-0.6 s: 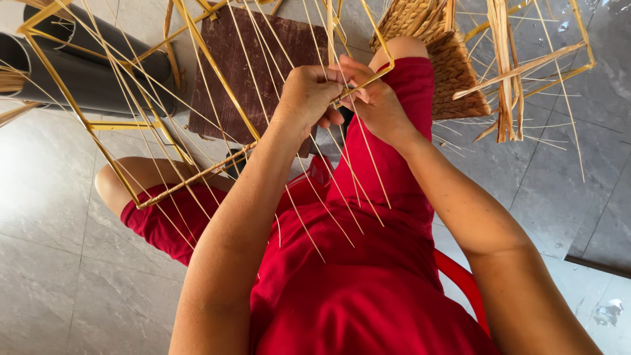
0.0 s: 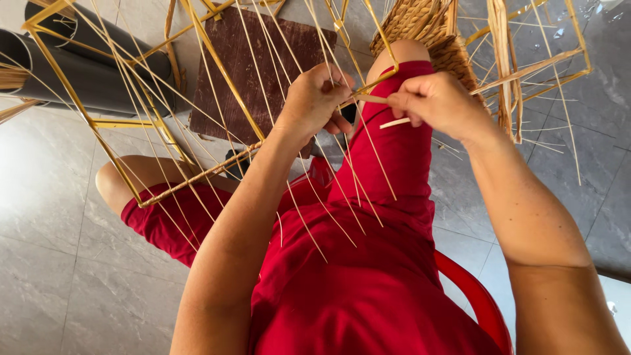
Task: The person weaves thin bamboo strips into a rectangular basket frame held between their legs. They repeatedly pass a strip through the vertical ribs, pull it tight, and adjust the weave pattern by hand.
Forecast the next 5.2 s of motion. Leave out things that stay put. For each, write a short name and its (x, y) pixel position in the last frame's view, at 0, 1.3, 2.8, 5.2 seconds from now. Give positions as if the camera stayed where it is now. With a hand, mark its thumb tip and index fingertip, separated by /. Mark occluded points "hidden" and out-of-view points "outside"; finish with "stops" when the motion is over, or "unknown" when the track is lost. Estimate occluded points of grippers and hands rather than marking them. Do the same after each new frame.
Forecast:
flat dried fiber strip: (375, 100) (345, 47) (358, 100) (346, 33)
right hand: (390, 94)/(396, 107) (370, 97)/(362, 70) (369, 105)/(366, 96) unknown

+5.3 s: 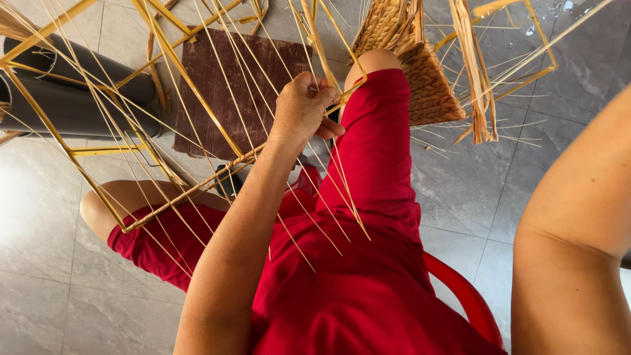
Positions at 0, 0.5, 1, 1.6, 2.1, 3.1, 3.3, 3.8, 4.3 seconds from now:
flat dried fiber strip: (318, 47) (317, 48) (317, 49) (315, 50) (313, 52) (329, 105) (332, 101) (378, 76) (366, 97)
thin bamboo stick: (547, 44) (522, 39) (393, 30) (342, 83) (348, 113) (350, 129) stops
left hand: (332, 89)/(327, 91) (331, 88)/(328, 92) (331, 88)/(327, 90) (328, 87)/(326, 88) (326, 89)/(325, 85) (328, 89)/(334, 85) (328, 91)/(336, 88) (338, 88)/(331, 84) (341, 86)/(340, 96)
right hand: (479, 1)/outside (386, 10)/(381, 15) (350, 6)/(348, 16) outside/(336, 14) (312, 0)/(315, 20) (352, 119)/(342, 84) (331, 109)/(321, 95) (368, 82)/(366, 96) (363, 109)/(362, 89)

